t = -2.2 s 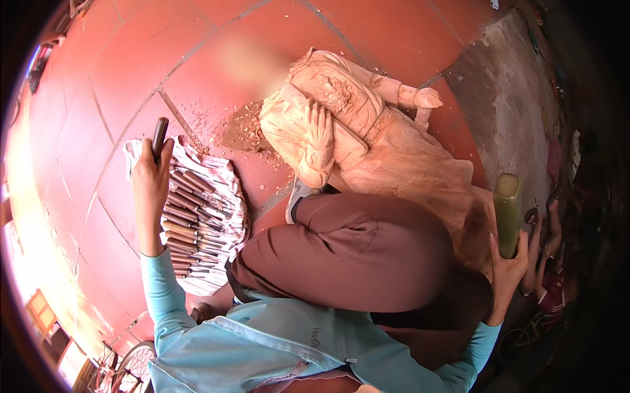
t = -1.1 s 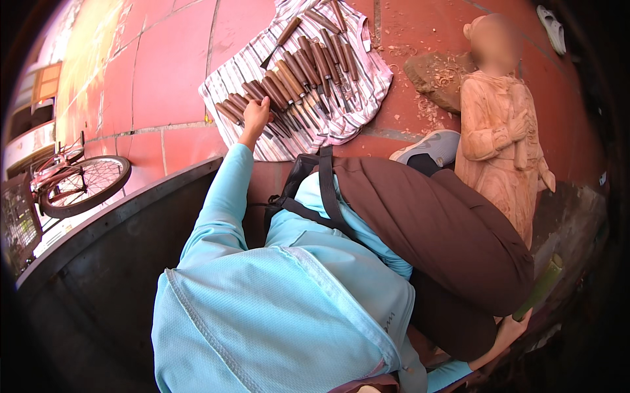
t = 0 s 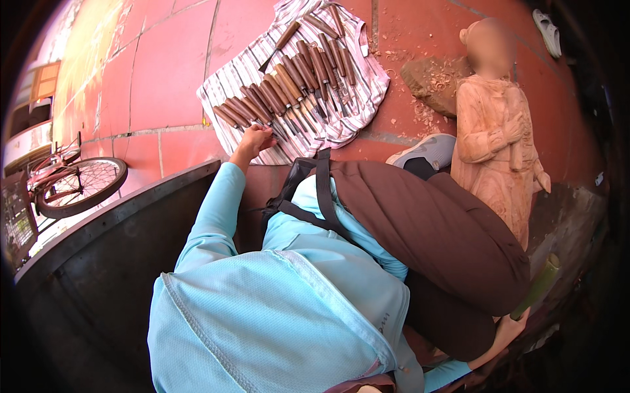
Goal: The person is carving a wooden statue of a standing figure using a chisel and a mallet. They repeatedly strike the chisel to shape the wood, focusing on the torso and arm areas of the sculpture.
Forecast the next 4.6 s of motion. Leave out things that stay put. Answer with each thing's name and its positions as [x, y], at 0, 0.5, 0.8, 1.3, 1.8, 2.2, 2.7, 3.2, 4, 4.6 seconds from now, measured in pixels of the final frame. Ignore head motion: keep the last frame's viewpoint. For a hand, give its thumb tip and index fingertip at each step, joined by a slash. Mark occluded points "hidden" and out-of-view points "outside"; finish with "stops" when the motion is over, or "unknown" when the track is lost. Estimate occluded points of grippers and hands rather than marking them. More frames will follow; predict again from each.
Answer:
green club mallet: [535, 288] [529, 284] [534, 287] [518, 307] [537, 276] [545, 271] [548, 266] [545, 257] [546, 260] [553, 270]
wood-handled narrow chisel: [256, 123] [266, 49] outside [549, 219] [531, 189] [531, 190] [532, 189] [538, 182] [540, 181] [539, 186]
left hand: [271, 129]/[267, 128] [297, 60]/[279, 42] outside [517, 255]/[522, 264] [516, 212]/[521, 208] [527, 222]/[531, 200] [531, 220]/[534, 204] [540, 212]/[540, 194] [541, 212]/[542, 188] [541, 220]/[543, 205]
right hand: [509, 305]/[524, 296] [509, 295]/[522, 295] [514, 297]/[527, 298] [521, 304]/[544, 305] [540, 277]/[559, 277] [545, 268]/[561, 264] [544, 263]/[563, 256] [548, 275]/[567, 248] [553, 275]/[568, 255] [554, 273]/[572, 262]

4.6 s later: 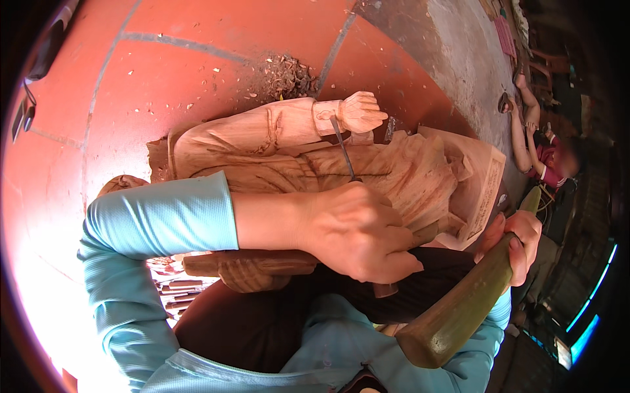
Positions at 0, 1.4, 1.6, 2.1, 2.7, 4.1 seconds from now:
green club mallet: [472, 295] [498, 273] [486, 264] [503, 282] [482, 279] [472, 283]
wood-handled narrow chisel: [355, 181] [369, 164] [364, 188] [361, 174] [355, 167] [352, 181]
left hand: [401, 271]/[383, 254] [421, 228]/[414, 221] [418, 256]/[400, 247] [424, 248]/[394, 238] [418, 243]/[385, 235] [402, 265]/[373, 253]
right hand: [501, 213]/[517, 239] [497, 197]/[519, 220] [497, 193]/[514, 203] [502, 204]/[528, 225] [496, 197]/[514, 216] [502, 199]/[519, 227]

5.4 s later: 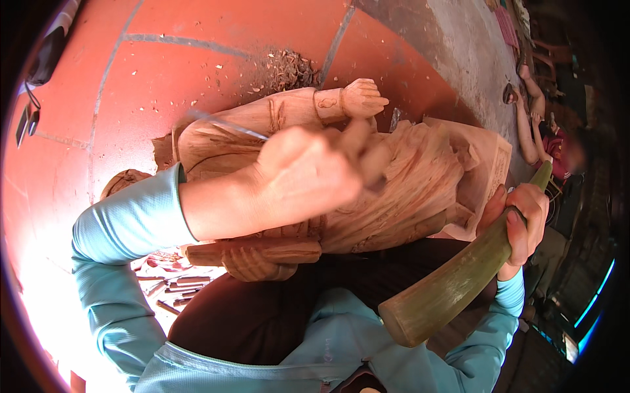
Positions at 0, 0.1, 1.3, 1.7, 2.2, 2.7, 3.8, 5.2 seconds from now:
green club mallet: [465, 275] [468, 272] [524, 213] [514, 240] [494, 257] [488, 258] [482, 266] [462, 271]
wood-handled narrow chisel: [272, 140] [253, 147] [371, 126] [373, 133] [356, 143] [356, 164] [345, 142] [330, 161]
left hand: [361, 173]/[346, 162] [342, 153]/[328, 129] [469, 176]/[441, 169] [446, 193]/[439, 185] [429, 216]/[403, 206] [417, 247]/[391, 238] [430, 213]/[375, 209] [378, 239]/[337, 233]
right hand: [501, 189]/[511, 210] [501, 189]/[513, 208] [506, 167]/[523, 155] [504, 166]/[520, 169] [507, 178]/[526, 196] [502, 178]/[518, 194] [499, 177]/[518, 189] [497, 191]/[503, 208]

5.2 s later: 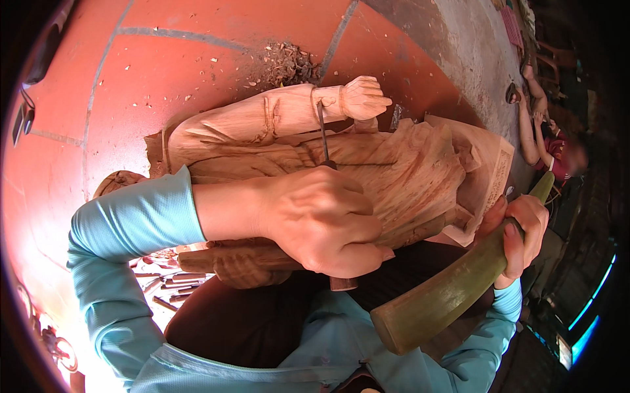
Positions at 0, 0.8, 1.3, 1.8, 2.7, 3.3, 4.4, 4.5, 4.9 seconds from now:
green club mallet: [461, 282] [461, 294] [429, 310] [429, 290] [470, 302] [478, 299] [535, 116] [531, 82] hidden
wood-handled narrow chisel: [328, 165] [327, 159] [319, 167] [316, 166] [349, 155] [345, 165] [334, 46] [334, 50] [337, 40]
left hand: [376, 248]/[333, 242] [379, 245]/[326, 237] [344, 261]/[309, 241] [313, 267]/[320, 248] [405, 247]/[366, 233] [399, 254]/[362, 245] outside outside outside
right hand: [501, 201]/[508, 222] [498, 205]/[509, 230] [482, 221]/[449, 273] [469, 227]/[447, 254] [499, 201]/[516, 239] [507, 202]/[518, 246] [491, 141]/[511, 124] [494, 113]/[516, 83] unknown

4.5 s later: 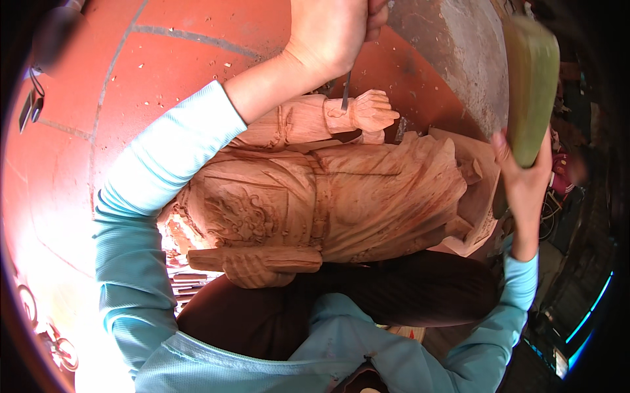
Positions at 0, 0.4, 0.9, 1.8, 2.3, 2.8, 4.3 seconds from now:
green club mallet: [532, 98] hidden hidden [525, 34] [540, 56] [559, 68] [518, 56]
wood-handled narrow chisel: [349, 65] [351, 55] [356, 49] [364, 37] [377, 60] [387, 73] [378, 58]
left hand: outside outside outside outside outside [481, 27]/[471, 35] outside/[429, 5]
right hand: [495, 128]/[517, 99] [488, 2]/outside [494, 7]/outside [497, 50]/outside [512, 69]/[513, 18] [531, 73]/[535, 37] [506, 64]/[510, 15]

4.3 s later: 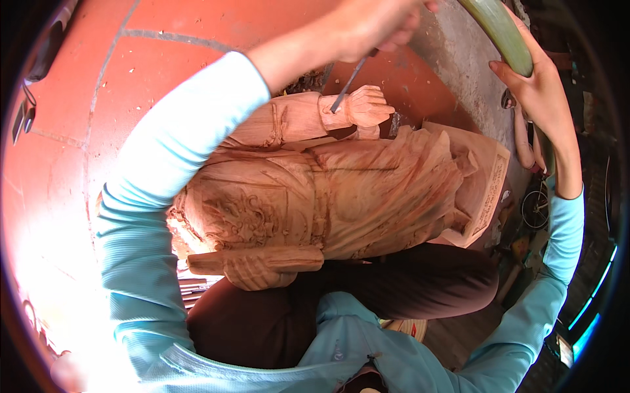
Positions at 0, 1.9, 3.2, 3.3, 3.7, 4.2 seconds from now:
green club mallet: [510, 47] [520, 41] [522, 35] [524, 38] [523, 30] outside
wood-handled narrow chisel: [370, 53] [365, 55] [353, 66] [357, 67] [357, 48] [346, 42]
left hand: outside outside/[418, 3] outside outside outside outside
right hand: [498, 56]/[501, 7] [499, 47]/outside [493, 33]/outside [489, 32]/outside [497, 31]/outside [469, 8]/outside

